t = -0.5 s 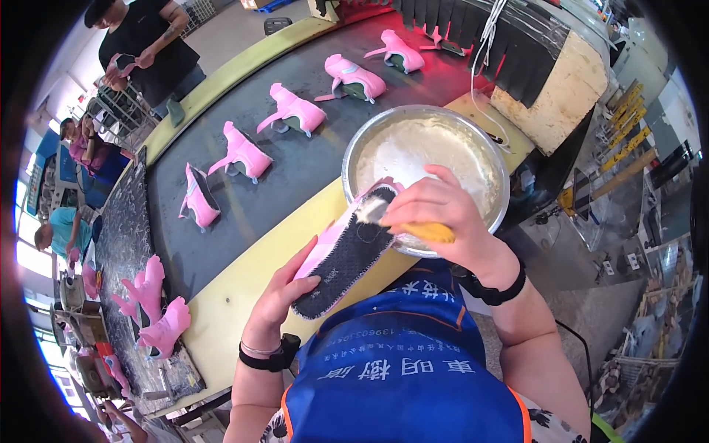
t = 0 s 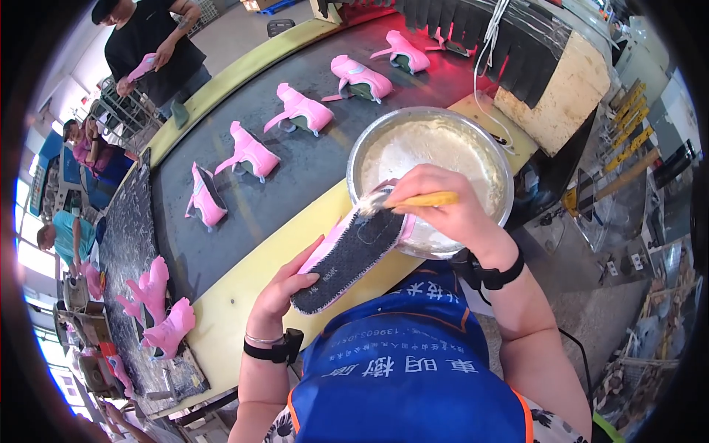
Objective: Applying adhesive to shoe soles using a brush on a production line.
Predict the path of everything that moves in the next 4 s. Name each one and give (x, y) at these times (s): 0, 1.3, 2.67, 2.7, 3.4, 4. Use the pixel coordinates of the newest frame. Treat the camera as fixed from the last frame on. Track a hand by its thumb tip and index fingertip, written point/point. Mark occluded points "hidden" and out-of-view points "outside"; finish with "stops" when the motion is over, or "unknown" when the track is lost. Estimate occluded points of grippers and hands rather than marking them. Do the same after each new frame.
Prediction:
pink shoe with dark sole: (350, 250) (343, 259) (334, 276) (334, 277) (328, 278) (317, 281)
yellow-handled glue brush: (408, 202) (411, 202) (399, 250) (400, 255) (374, 280) (366, 267)
left hand: (314, 278)/(325, 241) (312, 295)/(318, 253) (318, 317)/(307, 272) (318, 318)/(307, 272) (306, 319)/(303, 274) (291, 317)/(301, 275)
right hand: (405, 203)/(408, 194) (398, 197)/(413, 199) (392, 237)/(407, 247) (390, 245)/(406, 255) (361, 277)/(378, 281) (352, 267)/(370, 271)

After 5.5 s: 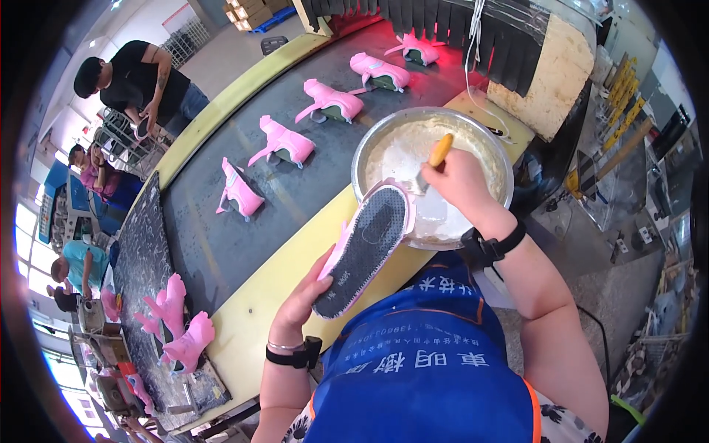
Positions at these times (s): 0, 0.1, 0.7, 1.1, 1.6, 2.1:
pink shoe with dark sole: (364, 248) (367, 251) (242, 287) (209, 245) (202, 227) (202, 227)
yellow-handled glue brush: (433, 164) (449, 161) (470, 188) (468, 197) stops
left hand: (331, 279)/(340, 249) (337, 290)/(342, 259) (239, 315)/(262, 298) (208, 249)/(216, 248) (234, 244)/(216, 238) (167, 345)/(170, 351)
right hand: (424, 166)/(434, 167) (443, 158)/(447, 166) (471, 180)/(470, 184) (467, 191)/(468, 196) stops

